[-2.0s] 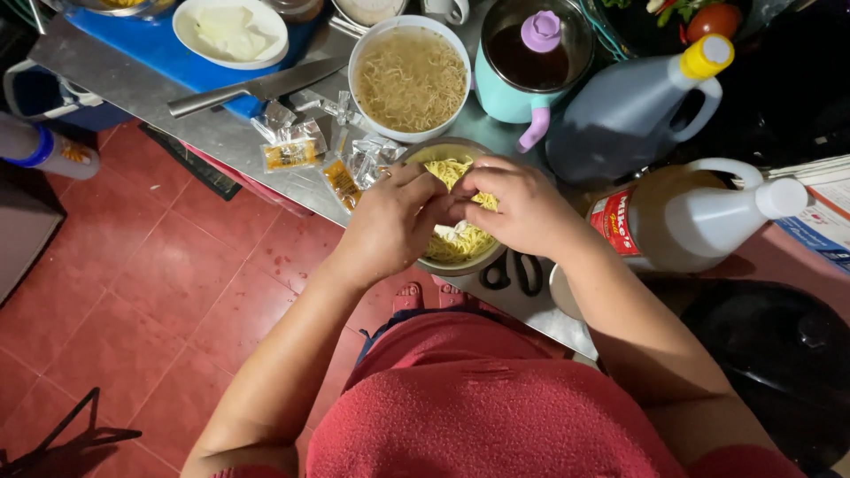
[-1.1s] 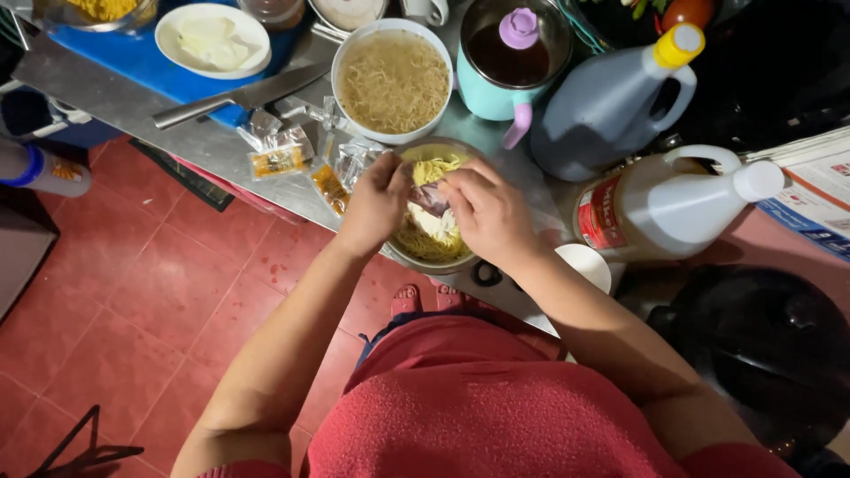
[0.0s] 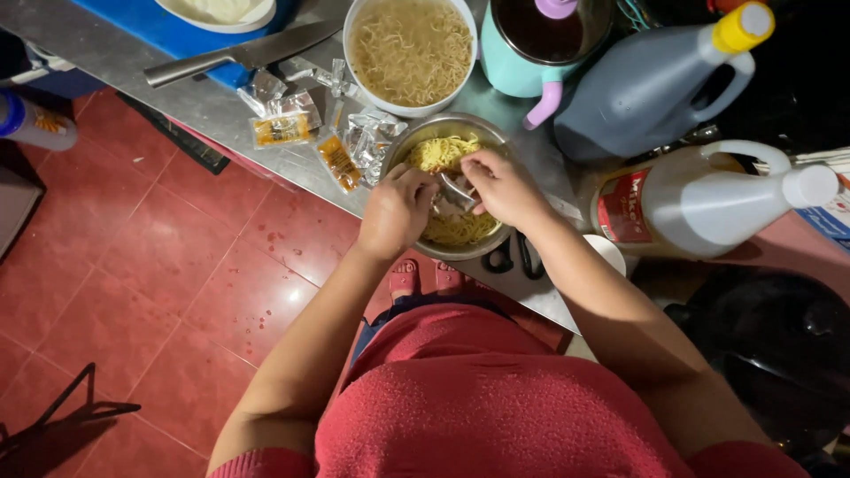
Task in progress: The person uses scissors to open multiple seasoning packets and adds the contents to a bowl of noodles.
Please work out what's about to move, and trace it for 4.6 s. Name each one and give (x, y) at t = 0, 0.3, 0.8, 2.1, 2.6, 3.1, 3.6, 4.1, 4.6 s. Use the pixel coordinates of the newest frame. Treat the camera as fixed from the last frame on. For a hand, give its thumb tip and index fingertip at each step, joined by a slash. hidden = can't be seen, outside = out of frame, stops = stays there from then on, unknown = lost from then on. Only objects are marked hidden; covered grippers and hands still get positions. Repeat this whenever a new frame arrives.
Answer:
small foil packet of chili flakes: (454, 193) (452, 181) (450, 183) (301, 75) stops
small foil packet of chili flakes: hidden hidden hidden (371, 93) (450, 155) (469, 193) (513, 214) (545, 231) (568, 269)
left hand: (437, 185)/(433, 185) (438, 186)/(432, 185) (439, 187)/(436, 174) (359, 104)/(358, 100) (456, 168)/(450, 157) (442, 172)/(415, 141) (499, 188)/(502, 165) (526, 210)/(526, 210) (570, 233)/(580, 231)
right hand: (466, 167)/(462, 163) (462, 184)/(459, 174) (456, 186)/(464, 177) (488, 207)/(492, 188) (468, 163)/(474, 154) (483, 187)/(482, 187) (531, 197)/(529, 204) (575, 229)/(570, 236) (589, 256)/(592, 253)

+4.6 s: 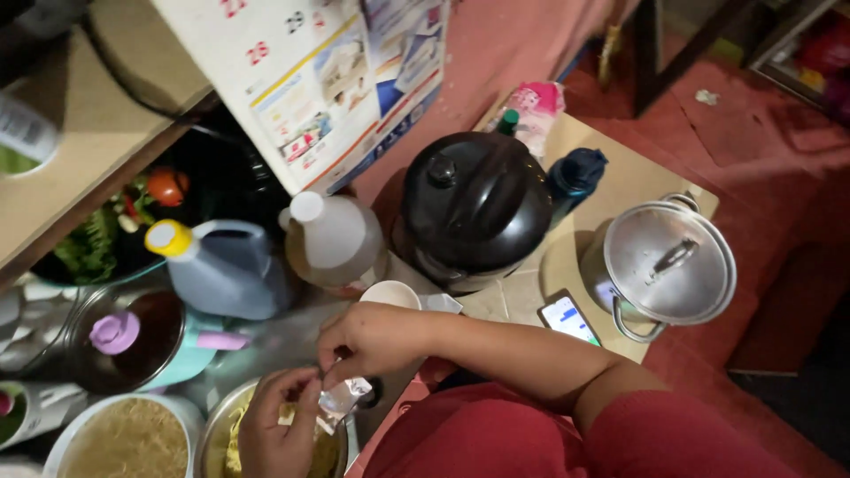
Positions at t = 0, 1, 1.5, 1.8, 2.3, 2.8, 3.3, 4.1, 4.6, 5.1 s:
small foil packet of chili flakes: (341, 397) (324, 404) (314, 411) (277, 425) (254, 464) (265, 455) (277, 446) (261, 454) outside outside
left hand: (312, 386)/(313, 374) (300, 392)/(308, 399) (284, 394)/(291, 400) (245, 417)/(262, 426) (229, 473)/(235, 477) (215, 477)/(231, 474) outside (274, 466)/(267, 468) outside outside
right hand: (327, 386)/(329, 375) (315, 410)/(316, 401) (310, 403)/(297, 398) (273, 411)/(258, 414) (275, 444)/(259, 443) (251, 449)/(257, 450) (269, 432)/(274, 416) (265, 447)/(237, 443) (263, 448)/(246, 432) (300, 416)/(286, 403)

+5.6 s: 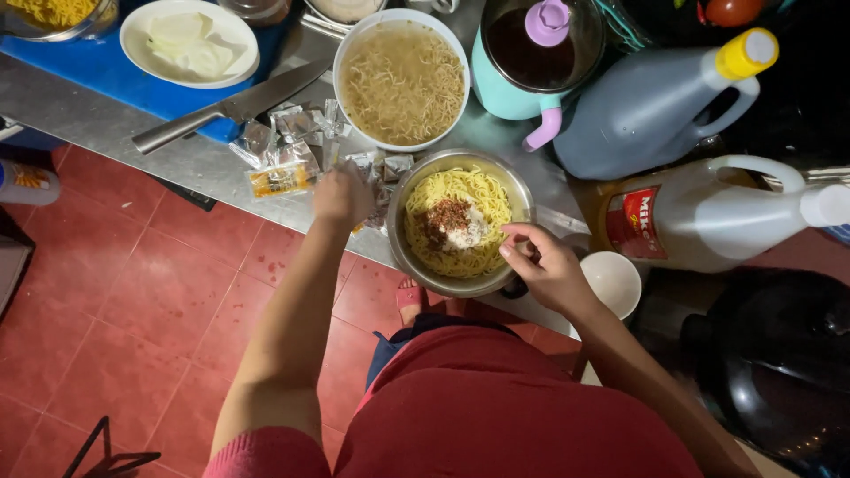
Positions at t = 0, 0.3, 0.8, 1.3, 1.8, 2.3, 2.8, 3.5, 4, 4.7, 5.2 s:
black-handled scissors: (517, 281) (517, 281) (517, 281) (517, 281) (517, 281) (517, 281) (517, 281) (530, 261) (535, 253) (530, 303) (451, 271)
silver and maroon seasoning powder packet: (367, 171) (351, 167) (423, 211) (519, 220) (531, 250) (537, 265) (572, 261) (472, 257) (479, 260) (444, 254) (368, 246)
left hand: (368, 185)/(358, 184) (349, 172)/(347, 170) (410, 209)/(415, 206) (454, 232)/(430, 192) (515, 247)/(515, 229) (532, 242)/(524, 249) (568, 257)/(549, 200) (481, 247)/(479, 247) (464, 231)/(450, 269) (445, 242)/(435, 241) (380, 227)/(350, 248)
right hand: (504, 249)/(505, 230) (510, 252)/(512, 232) (496, 227)/(500, 193) (541, 223)/(540, 225) (540, 220)/(542, 223) (545, 246)/(548, 249) (580, 220)/(586, 227) (513, 292)/(535, 266) (520, 284)/(543, 258) (551, 376)/(537, 292) (466, 313)/(444, 244)

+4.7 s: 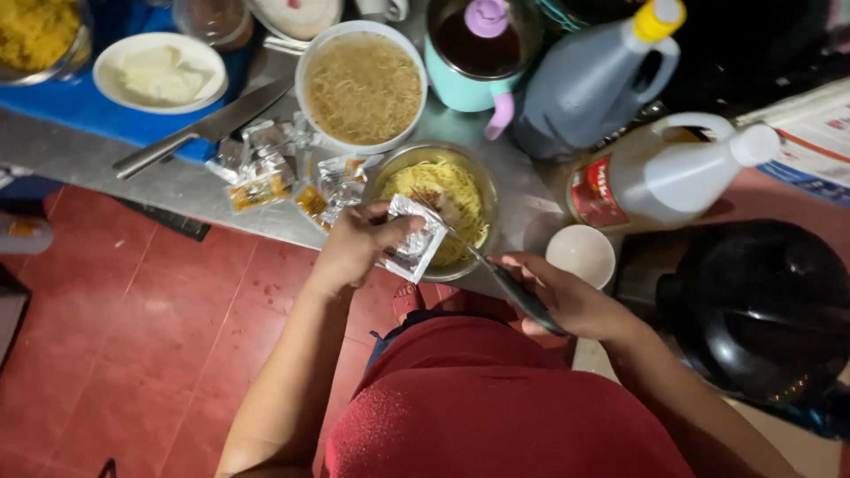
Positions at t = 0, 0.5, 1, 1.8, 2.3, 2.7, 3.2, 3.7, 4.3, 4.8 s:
black-handled scissors: (494, 270) (414, 247) (360, 191) (340, 177) (454, 142) (519, 228) (498, 244) (498, 250) (498, 257) (498, 257)
silver and maroon seasoning powder packet: (413, 238) (333, 230) (289, 189) (285, 187) (328, 210) (430, 212) (423, 219) (430, 221) (443, 208) (448, 217)
left hand: (412, 225)/(404, 227) (342, 211)/(316, 234) (288, 161)/(272, 184) (278, 162)/(264, 176) (321, 197)/(315, 173) (416, 228)/(427, 177) (410, 205)/(416, 181) (434, 224)/(413, 184) (453, 217)/(438, 178) (441, 220)/(422, 233)
right hand: (521, 336)/(502, 261) (436, 287)/(408, 224) (394, 225)/(367, 186) (351, 204)/(346, 173) (486, 189)/(470, 142) (521, 273)/(532, 234) (493, 265)/(507, 231) (442, 247)/(445, 213) (462, 211)/(467, 213) (468, 215)/(465, 197)

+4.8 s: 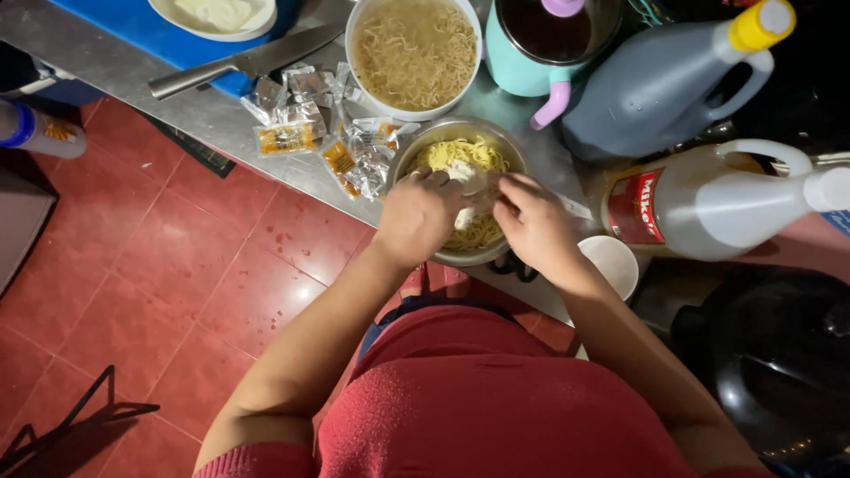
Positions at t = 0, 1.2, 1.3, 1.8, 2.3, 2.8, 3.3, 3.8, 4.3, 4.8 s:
silver and maroon seasoning powder packet: (475, 199) (457, 190) (458, 188) (462, 192) (487, 198) (493, 215) (463, 205) (442, 179) (305, 76) (312, 80)
left hand: (468, 201)/(446, 211) (466, 195)/(449, 201) (468, 206)/(450, 200) (474, 210)/(461, 208) (475, 213)/(475, 205) (475, 215)/(471, 209) (458, 207)/(451, 206) (453, 188)/(439, 184) (327, 86)/(287, 69) (362, 126)/(358, 125)
right hand: (497, 201)/(498, 182) (533, 255)/(545, 227) (535, 259)/(546, 231) (532, 259)/(541, 231) (496, 213)/(491, 198) (502, 214)/(495, 208) (514, 249)/(527, 230) (498, 231)/(508, 208) (514, 234)/(520, 213) (512, 243)/(520, 218)

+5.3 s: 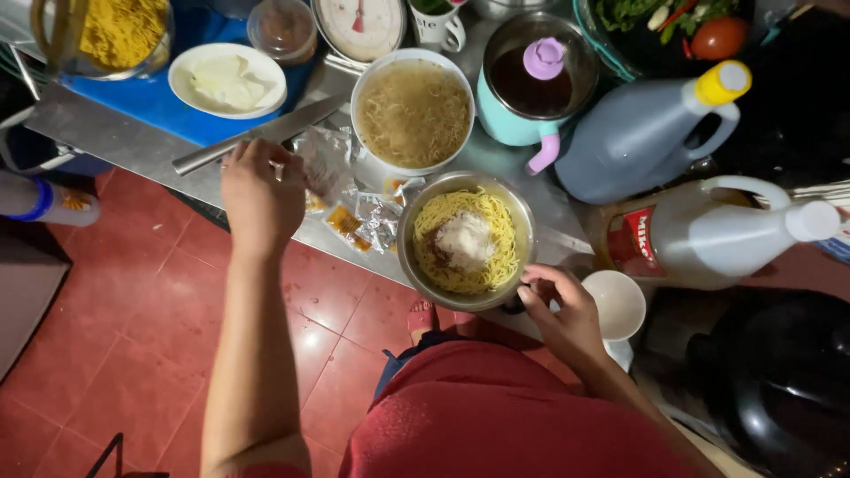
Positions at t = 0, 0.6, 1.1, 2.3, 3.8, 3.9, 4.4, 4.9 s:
black-handled scissors: (521, 295) (521, 295) (521, 295) (521, 295) (564, 295) (594, 289) (503, 257) (457, 205)
silver foil seasoning packet: (316, 162) (423, 293) (479, 301) (487, 279) (427, 284) (440, 289) (468, 291) (410, 264)
left hand: (296, 161)/(285, 164) (414, 300)/(406, 300) (366, 280)/(340, 255) (498, 280)/(496, 285) (436, 286)/(436, 269) (450, 292)/(444, 274) (480, 297)/(464, 301) (422, 283)/(400, 238)
right hand: (522, 289)/(527, 268) (439, 297)/(440, 299) (475, 250)/(474, 251) (501, 269)/(500, 269) (551, 335)/(574, 298) (560, 343)/(593, 294) (488, 293)/(511, 229) (425, 261)/(454, 187)

